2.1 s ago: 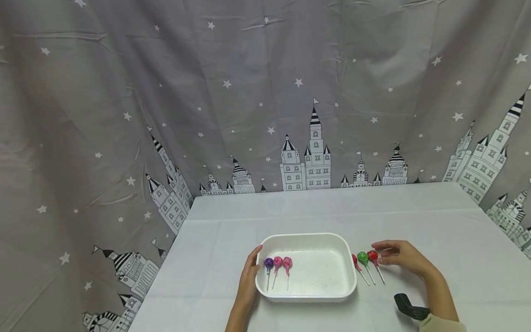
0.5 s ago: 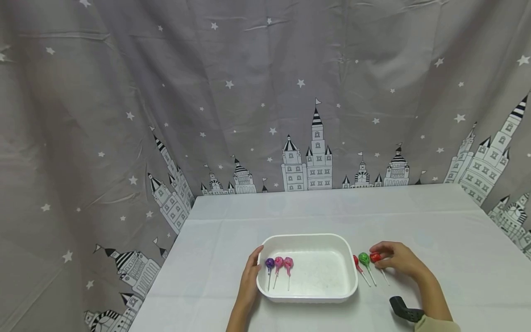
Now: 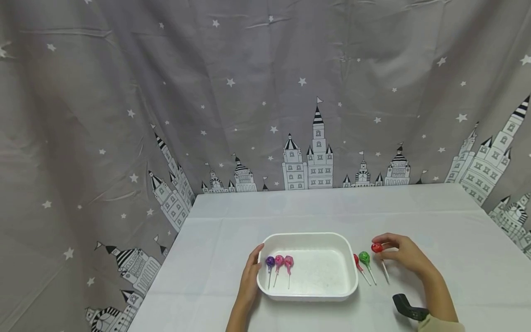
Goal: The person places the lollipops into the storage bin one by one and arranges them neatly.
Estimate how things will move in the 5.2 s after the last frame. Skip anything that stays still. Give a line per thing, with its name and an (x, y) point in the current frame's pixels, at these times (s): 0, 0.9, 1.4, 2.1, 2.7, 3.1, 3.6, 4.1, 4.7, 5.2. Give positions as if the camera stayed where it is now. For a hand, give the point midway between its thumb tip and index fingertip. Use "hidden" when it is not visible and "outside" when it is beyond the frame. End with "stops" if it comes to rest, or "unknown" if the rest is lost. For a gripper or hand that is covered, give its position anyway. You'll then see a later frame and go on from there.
red lollipop: (377, 250) (344, 225) (319, 231) (304, 240) (298, 251) (298, 257) (299, 261) stops
right hand: (363, 247) (331, 222) (305, 230) (292, 238) (286, 250) (286, 256) (287, 258) stops

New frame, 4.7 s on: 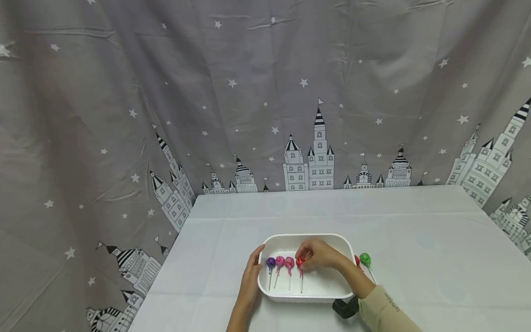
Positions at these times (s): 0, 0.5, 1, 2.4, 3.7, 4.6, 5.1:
right hand: (290, 263) (288, 263) (289, 263) (316, 240) (352, 257) (354, 257) (352, 250)

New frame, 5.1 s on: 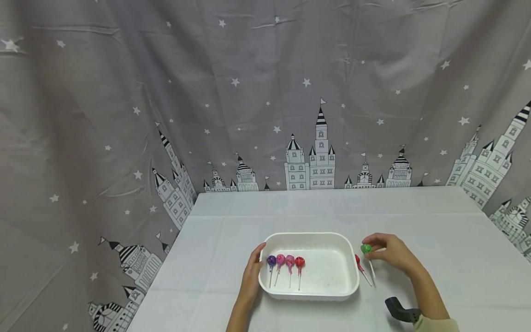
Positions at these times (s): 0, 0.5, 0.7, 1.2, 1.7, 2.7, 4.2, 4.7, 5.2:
green lollipop: (367, 251) (354, 238) (341, 236) (320, 241) (313, 246) (314, 258) (309, 263) stops
right hand: (352, 249) (340, 236) (328, 234) (308, 239) (301, 244) (303, 256) (298, 260) (300, 258) (302, 249)

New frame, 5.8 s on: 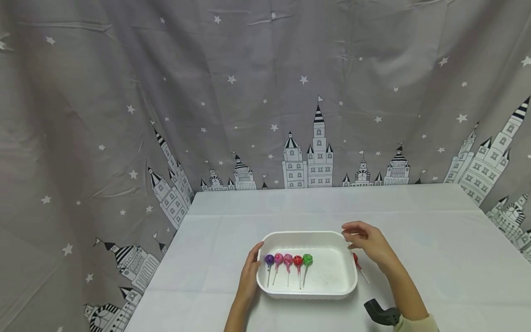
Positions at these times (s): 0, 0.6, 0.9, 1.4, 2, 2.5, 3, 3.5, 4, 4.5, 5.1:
red lollipop: (356, 260) (356, 260) (356, 260) (356, 259) (357, 259) (361, 254) (353, 245) (332, 242) (319, 249) (316, 254) (318, 257)
right hand: (333, 231) (346, 247) (344, 254) (341, 260) (343, 260) (350, 253) (341, 243) (321, 240) (308, 247) (305, 253) (308, 257)

